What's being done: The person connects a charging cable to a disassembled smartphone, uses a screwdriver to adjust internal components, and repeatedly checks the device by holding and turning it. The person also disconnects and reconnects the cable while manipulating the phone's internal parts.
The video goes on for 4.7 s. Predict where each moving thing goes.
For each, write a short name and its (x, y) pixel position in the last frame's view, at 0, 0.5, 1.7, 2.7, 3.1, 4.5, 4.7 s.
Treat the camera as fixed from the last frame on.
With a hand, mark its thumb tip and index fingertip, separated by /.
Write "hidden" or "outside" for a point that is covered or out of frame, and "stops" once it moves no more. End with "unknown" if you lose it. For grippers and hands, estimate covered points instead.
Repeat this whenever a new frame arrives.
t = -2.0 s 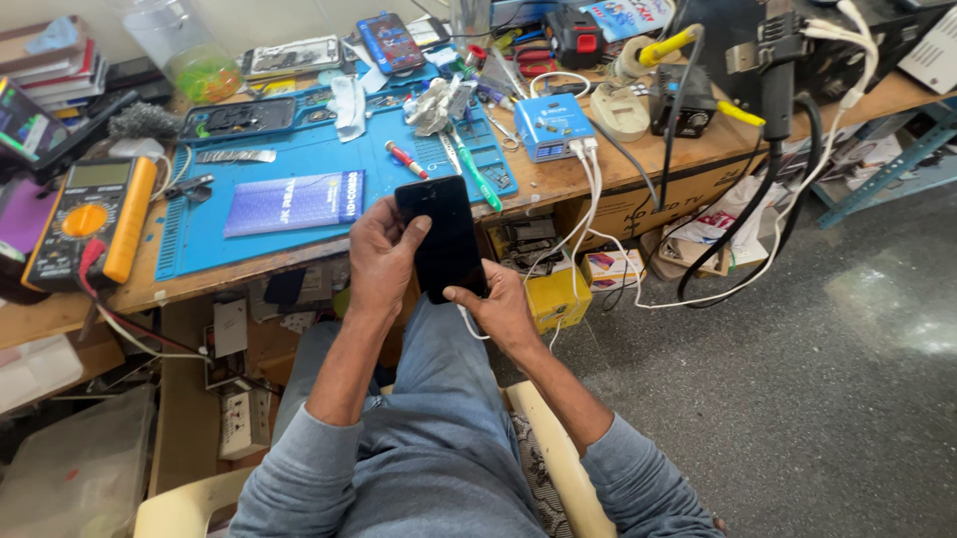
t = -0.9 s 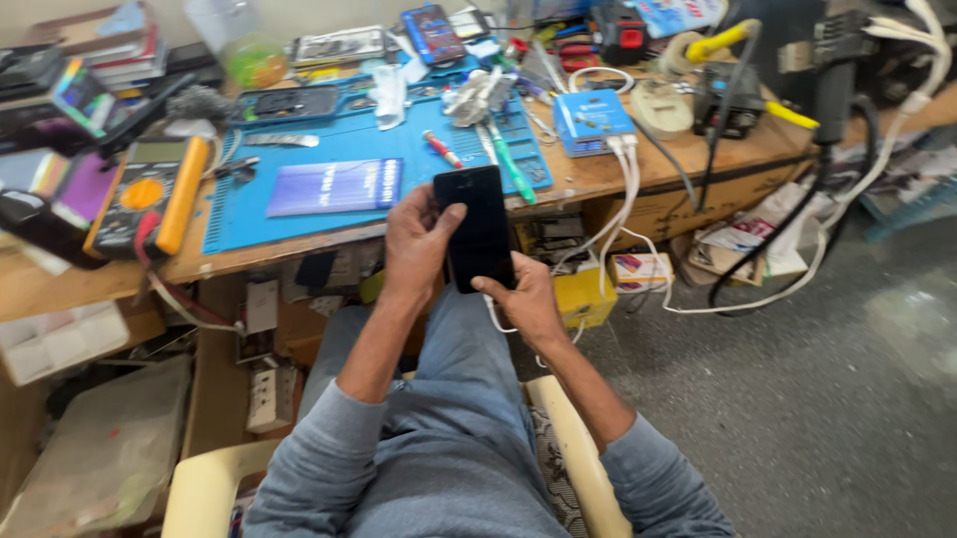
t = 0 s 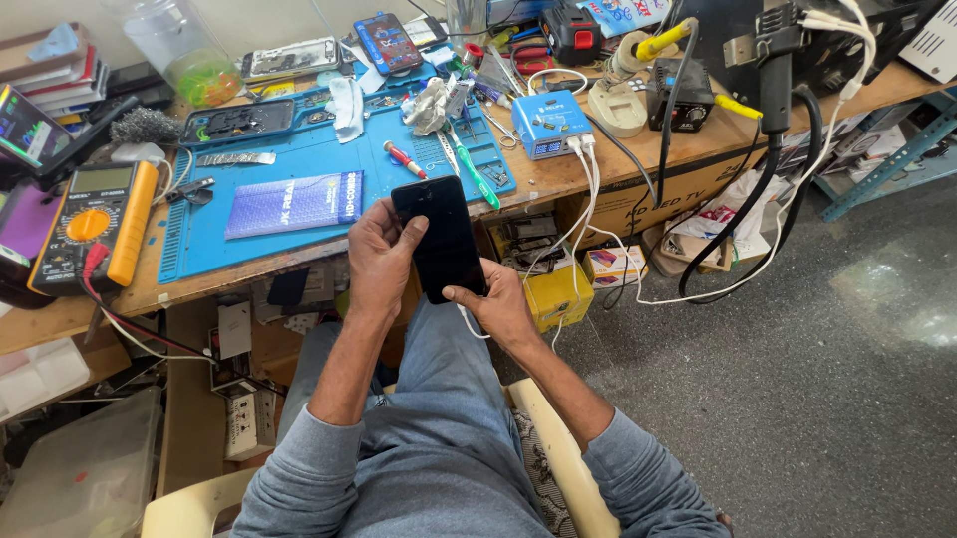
left hand: (427, 218)/(423, 202) (427, 217)/(423, 200) (426, 207)/(423, 192) (426, 208)/(421, 195) (426, 207)/(422, 193) (426, 226)/(417, 200) (441, 273)/(428, 236)

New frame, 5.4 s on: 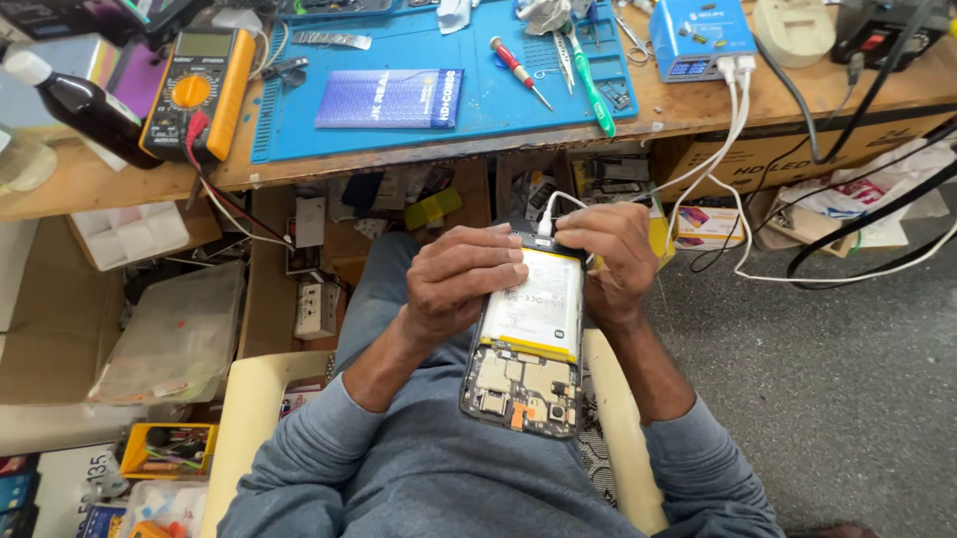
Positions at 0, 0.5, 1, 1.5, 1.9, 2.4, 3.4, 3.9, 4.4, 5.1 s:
black smartphone with open back: (528, 338) (522, 354) (513, 356) (495, 312) (488, 248) (468, 184) outside outside outside outside
small red screwdriver: (517, 70) (517, 70) (517, 70) (517, 70) (517, 70) (517, 70) (517, 70) (494, 21) outside outside
white charging cable: (565, 197) (562, 197) (558, 207) (538, 194) (521, 206) (507, 218) (481, 241) (481, 151) stops
left hand: (523, 278)/(525, 270) (519, 260)/(520, 246) (514, 263)/(513, 248) (513, 242)/(507, 213) (504, 243)/(503, 186) (469, 185)/(463, 163) (271, 37)/outside outside outside outside
right hand: (548, 245)/(563, 234) (543, 252)/(552, 247) (529, 259)/(543, 251) (527, 229)/(533, 215) (536, 216)/(534, 197) (496, 236)/(509, 201) (298, 26)/outside outside outside outside

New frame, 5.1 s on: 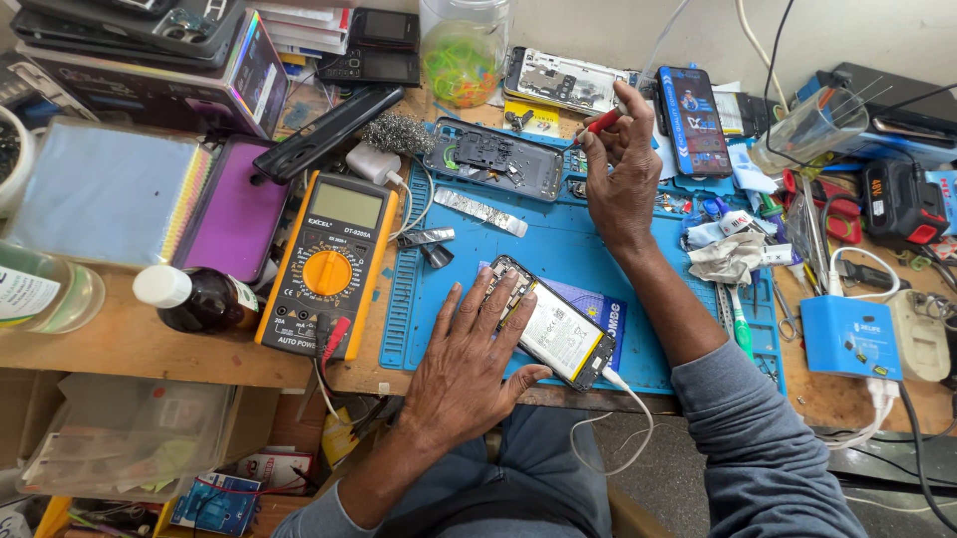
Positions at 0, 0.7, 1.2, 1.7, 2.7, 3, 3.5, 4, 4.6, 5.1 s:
black smartphone with open back: (547, 323) (561, 409) (543, 421) (543, 421) (543, 421) (543, 421) (505, 402) (499, 401) (495, 399) (494, 393)
small red screwdriver: (600, 126) (653, 316) (666, 325) (604, 327) (584, 336) (644, 333) (626, 373) (627, 371) (622, 361) (621, 353)
left hand: (548, 373)/(529, 292) (566, 441)/(571, 413) (576, 426)/(572, 415) (529, 398)/(540, 415) (521, 408)/(532, 428) (522, 438)/(526, 397) (534, 497)/(547, 438) (534, 498)/(542, 440) (528, 494)/(537, 436) (524, 487)/(535, 432)
right hand: (586, 134)/(622, 85) (671, 379)/(721, 330) (710, 420)/(791, 383) (623, 447)/(732, 442) (590, 458)/(683, 451) (647, 460)/(753, 450) (621, 473)/(689, 454) (618, 476)/(687, 459) (604, 462)/(670, 442) (601, 447)/(663, 425)

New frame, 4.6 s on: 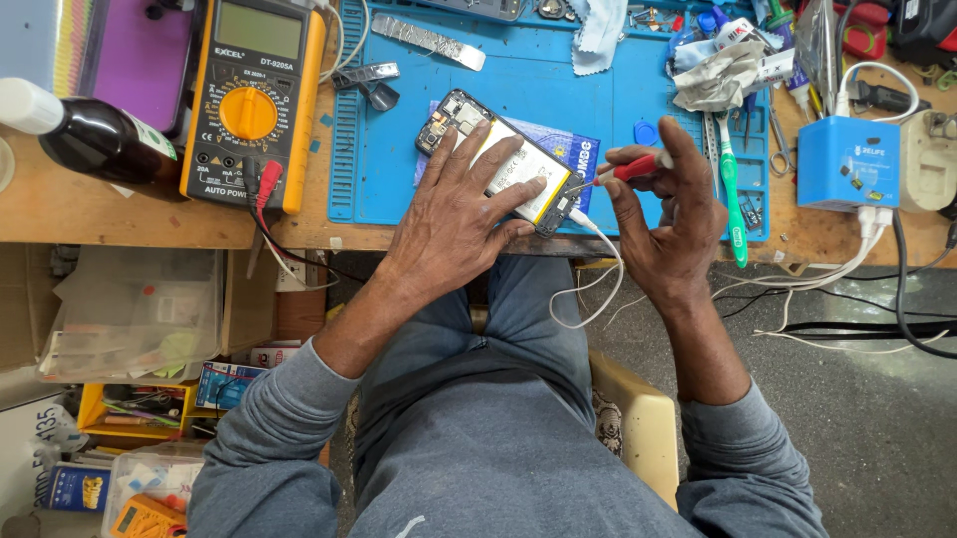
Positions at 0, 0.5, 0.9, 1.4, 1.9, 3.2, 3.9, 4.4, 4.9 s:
black smartphone with open back: (501, 161) (499, 158) (499, 159) (497, 156) (477, 118) (446, 111) (447, 112) (442, 125) (456, 132)
small red screwdriver: (627, 170) (626, 163) (617, 162) (635, 161) (654, 142) (609, 136) (599, 137) (643, 107) (622, 117)
left hand: (535, 234)/(542, 186) (531, 230)/(540, 183) (529, 230)/(538, 183) (525, 225)/(536, 177) (499, 183)/(510, 133) (473, 176)/(482, 127) (474, 179)/(485, 125) (468, 194)/(478, 144) (406, 158)/(386, 65)
right hand: (606, 182)/(669, 126) (603, 172)/(663, 116) (591, 170)/(637, 110) (589, 157)/(612, 108) (564, 101)/(590, 49) (531, 110)/(552, 40) (529, 97)/(560, 33) (574, 82)/outside (590, 123)/(596, 67)

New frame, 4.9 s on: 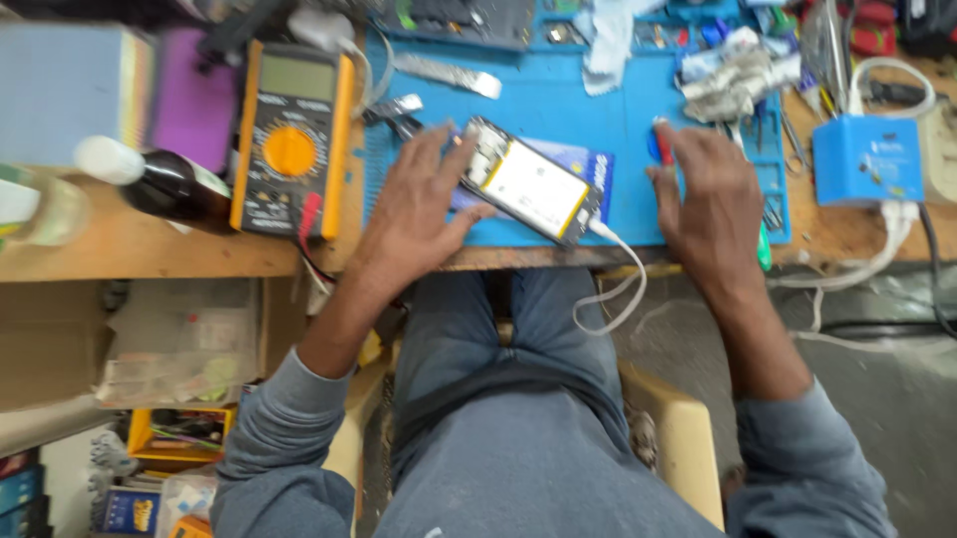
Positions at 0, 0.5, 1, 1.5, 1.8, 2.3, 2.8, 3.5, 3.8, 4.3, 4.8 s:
black smartphone with open back: (528, 181) (533, 195) (540, 186) (564, 209) (655, 244) (791, 302) (872, 283) (876, 273) (813, 307) (774, 467) outside
small red screwdriver: (664, 146) (635, 159) stops
white charging cable: (637, 302) (637, 302) (639, 341) (667, 344) (693, 353) (721, 357) (746, 360) (742, 353) (713, 368) (690, 429) outside
left hand: (488, 209)/(471, 131) (474, 222)/(464, 154) (483, 168)/(478, 131) (524, 190)/(523, 154) (638, 228)/(643, 195) (812, 288)/(812, 267) (900, 251)/(893, 241) (951, 270)/(936, 244) (850, 293)/(840, 269) (772, 486)/(777, 461) outside
right hand: (656, 168)/(663, 122) (579, 256)/(581, 213) (600, 218)/(590, 192) (593, 271)/(604, 250) (657, 306)/(664, 271) (776, 353)/(768, 328) (840, 331)/(827, 310) (829, 317)/(823, 301) (788, 351)/(786, 328) (771, 480)/(786, 464) outside

